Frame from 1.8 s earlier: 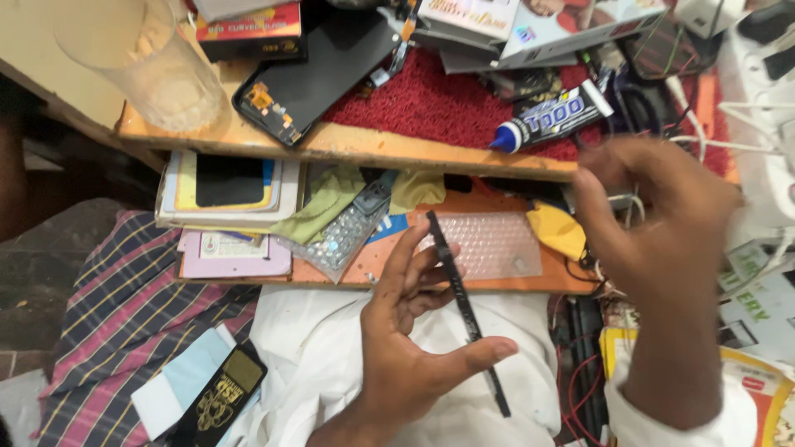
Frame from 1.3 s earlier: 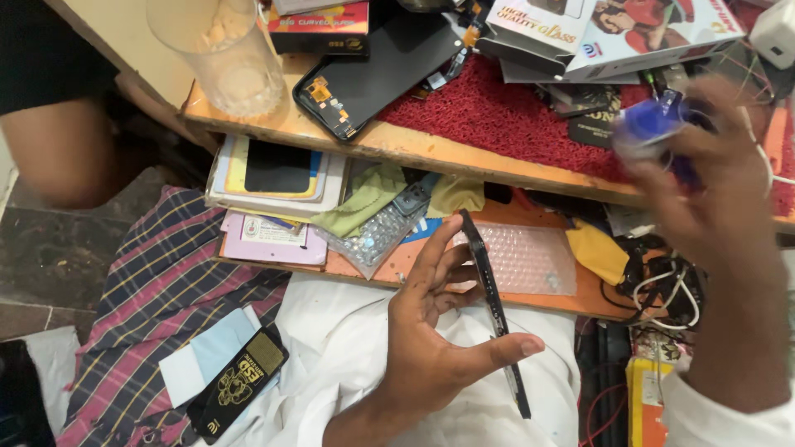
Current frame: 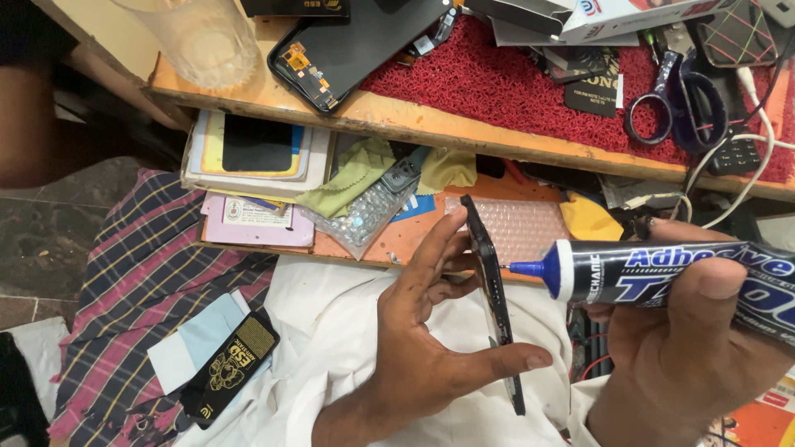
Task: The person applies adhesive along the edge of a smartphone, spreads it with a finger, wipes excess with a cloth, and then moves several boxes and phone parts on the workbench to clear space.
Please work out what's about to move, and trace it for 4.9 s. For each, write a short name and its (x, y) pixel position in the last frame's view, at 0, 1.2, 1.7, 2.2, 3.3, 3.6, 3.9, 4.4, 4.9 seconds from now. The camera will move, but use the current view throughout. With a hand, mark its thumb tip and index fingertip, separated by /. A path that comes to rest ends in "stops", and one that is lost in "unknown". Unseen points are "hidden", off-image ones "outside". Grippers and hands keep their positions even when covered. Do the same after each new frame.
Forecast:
T7000 adhesive tube with blue nozzle: (671, 276) (663, 300) (662, 301) (664, 302) (659, 322) (657, 326) (654, 332) (657, 352) (654, 352)
right hand: (720, 278)/(664, 265) (703, 309)/(695, 288) (705, 307)/(697, 287) (703, 312)/(707, 283) (703, 334)/(664, 315) (702, 349)/(664, 322) (700, 369)/(663, 334) (689, 336)/(673, 314) (678, 369)/(686, 352)

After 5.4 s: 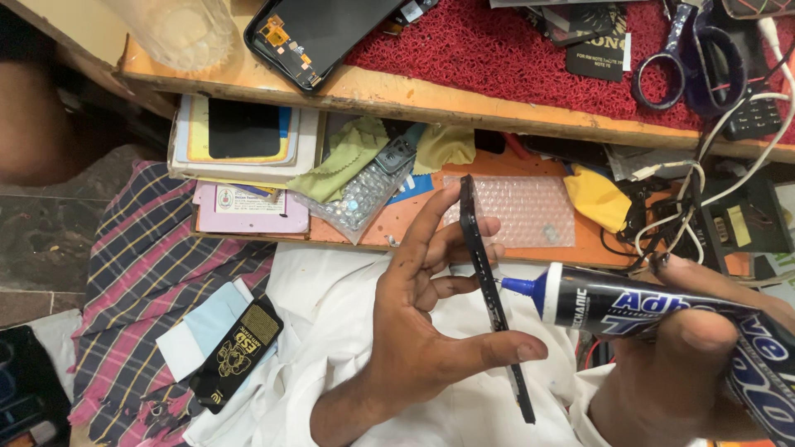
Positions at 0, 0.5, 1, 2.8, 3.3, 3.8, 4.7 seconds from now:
black smartphone: (494, 299) (498, 306) (501, 308) (462, 287) (454, 231) (484, 279) (488, 321)
T7000 adhesive tube with blue nozzle: (656, 312) (657, 304) (661, 290) (593, 46) stops
left hand: (529, 358)/(448, 193) (532, 365)/(457, 198) (539, 369)/(466, 200) (480, 329)/(437, 189) (466, 260)/(456, 169) (487, 304)/(463, 181) (501, 339)/(475, 198)
right hand: (691, 337)/(677, 300) (691, 309)/(673, 277) (687, 283)/(668, 261) (715, 243)/outside unknown

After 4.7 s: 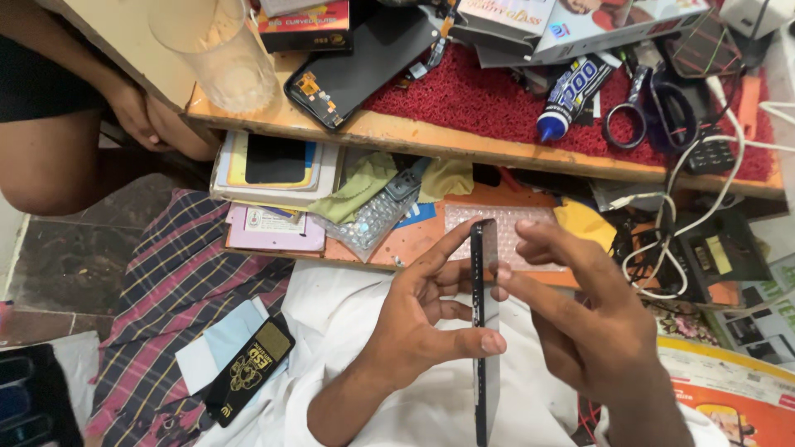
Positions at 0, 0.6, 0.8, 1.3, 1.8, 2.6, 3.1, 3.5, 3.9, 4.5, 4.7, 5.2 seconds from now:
black smartphone: (486, 333) (478, 331) (475, 331) (481, 334) (481, 333) (480, 334) (479, 335) (480, 333) (477, 331) (469, 330) (460, 322) (384, 321)
left hand: (496, 346)/(475, 222) (489, 351)/(467, 225) (491, 351)/(465, 223) (503, 354)/(472, 226) (498, 349)/(470, 223) (491, 351)/(473, 226) (494, 358)/(474, 227) (497, 366)/(476, 227) (480, 373)/(478, 233) (466, 360)/(472, 235) (426, 316)/(474, 242) (322, 327)/(403, 254)
right hand: (532, 298)/(507, 275) (513, 301)/(488, 295) (515, 299)/(489, 294) (527, 286)/(497, 260) (519, 284)/(489, 284) (526, 256)/(492, 244) (526, 262)/(493, 234) (524, 258)/(495, 230) (528, 256)/(505, 232) (511, 275)/(487, 252) (543, 243)/(544, 228) (617, 183)/(642, 196)

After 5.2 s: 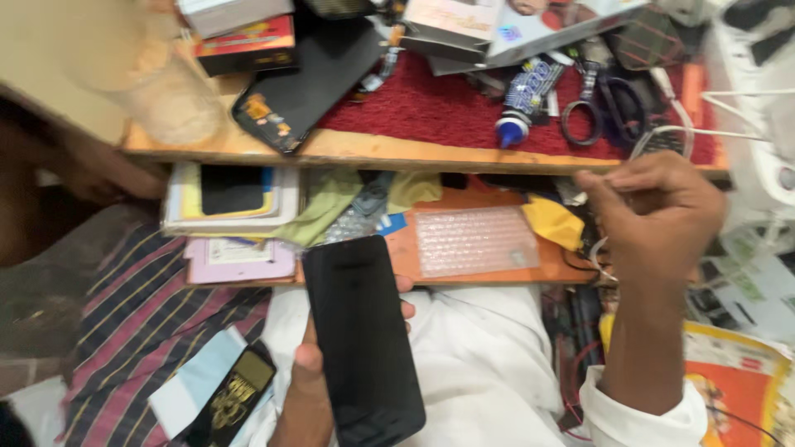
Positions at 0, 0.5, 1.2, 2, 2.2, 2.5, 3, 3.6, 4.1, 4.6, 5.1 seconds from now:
black smartphone: (363, 341) (292, 341) (310, 320) (387, 268) (392, 272) (403, 293) (409, 309) (406, 305) (332, 317) (353, 302) (369, 303)
light green cleaning cloth: (320, 209) (320, 209) (312, 222) (415, 237) (415, 237) (415, 237) (415, 237) (415, 237) (415, 237) (409, 259) (371, 247)
white plastic bottle with nozzle: hidden hidden outside (507, 159) (499, 199) (477, 312) (497, 307) (495, 283) (355, 47) (391, 328) (391, 328)
left hand: (297, 361)/(376, 268) (221, 371)/(296, 263) (240, 350)/(310, 257) (341, 252)/(366, 203) (355, 258)/(373, 202) (354, 285)/(408, 225) (374, 295)/(411, 229) (377, 288)/(407, 235) (286, 308)/(325, 249) (307, 283)/(345, 239) (323, 276)/(382, 248)
right hand: (577, 178)/(602, 189) (429, 119)/(426, 107) (340, 228)/(332, 205) unknown

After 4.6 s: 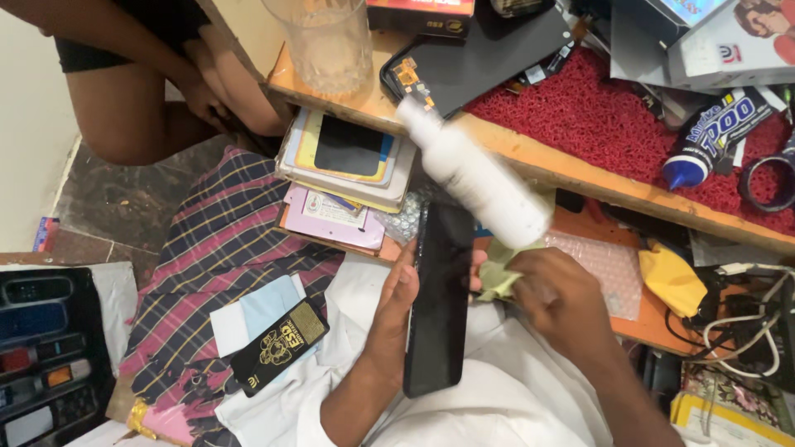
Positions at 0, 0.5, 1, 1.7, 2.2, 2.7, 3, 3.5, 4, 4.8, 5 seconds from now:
black smartphone: (439, 299) (450, 303) (458, 328) (475, 326) (487, 358) (516, 425) (521, 433) outside (514, 419) (502, 421) (504, 382)
light green cleaning cloth: (499, 271) (483, 253) (481, 240) (619, 286) (555, 288) (594, 378) (597, 384) (587, 376) (553, 355) (517, 380) (499, 425)
left hand: (404, 268)/(443, 231) (410, 262)/(478, 251) (436, 278)/(481, 262) (439, 276)/(509, 271) (462, 316)/(497, 262) (534, 446)/(561, 343) outside/(563, 351) outside/(568, 360) (480, 371)/(544, 326) (469, 342)/(543, 322) (462, 316)/(533, 295)
right hand: (520, 288)/(515, 268) (511, 320)/(505, 277) (463, 372)/(464, 269) (637, 262)/(641, 251) (535, 302)/(548, 282) (570, 380)/(572, 372) (573, 384)/(579, 385) (567, 366)/(603, 385) (557, 384)/(564, 362) (536, 409)/(530, 373) outside/(470, 432)

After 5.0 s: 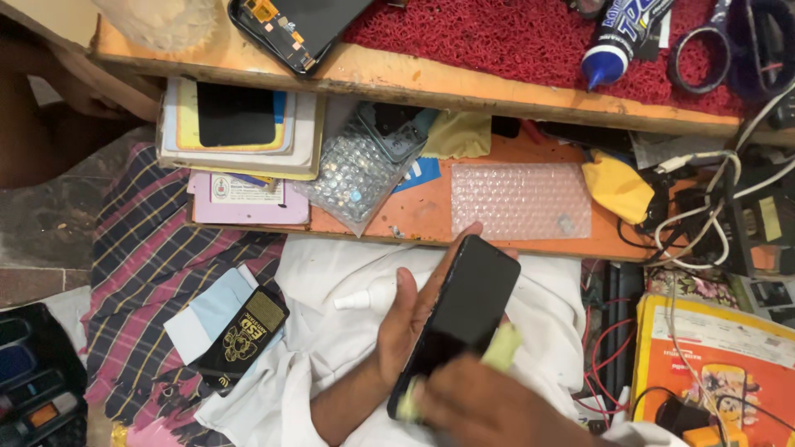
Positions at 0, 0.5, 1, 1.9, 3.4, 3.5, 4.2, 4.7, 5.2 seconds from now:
black smartphone: (456, 328) (456, 318) (450, 320) (477, 361) (417, 292) (417, 292) (421, 287) (425, 289) (426, 283)
light green cleaning cloth: (460, 370) (464, 347) (544, 246) (545, 262) (500, 171) (504, 166) (474, 180) stops
left hand: (397, 272)/(479, 233) (396, 253)/(469, 220) (394, 264)/(460, 214) (481, 353)/(508, 273) (427, 265)/(404, 186) (426, 264)/(404, 186) (428, 256)/(408, 184) (432, 256)/(414, 186) (434, 254)/(417, 182)
right hand: (459, 414)/(431, 383) (463, 367)/(442, 345) (524, 272)/(523, 252) (538, 229)/(550, 236) (505, 180)/(521, 168) (513, 178)/(528, 167) (558, 192)/(558, 184) (567, 187)/(595, 196) (623, 193)/(596, 150)

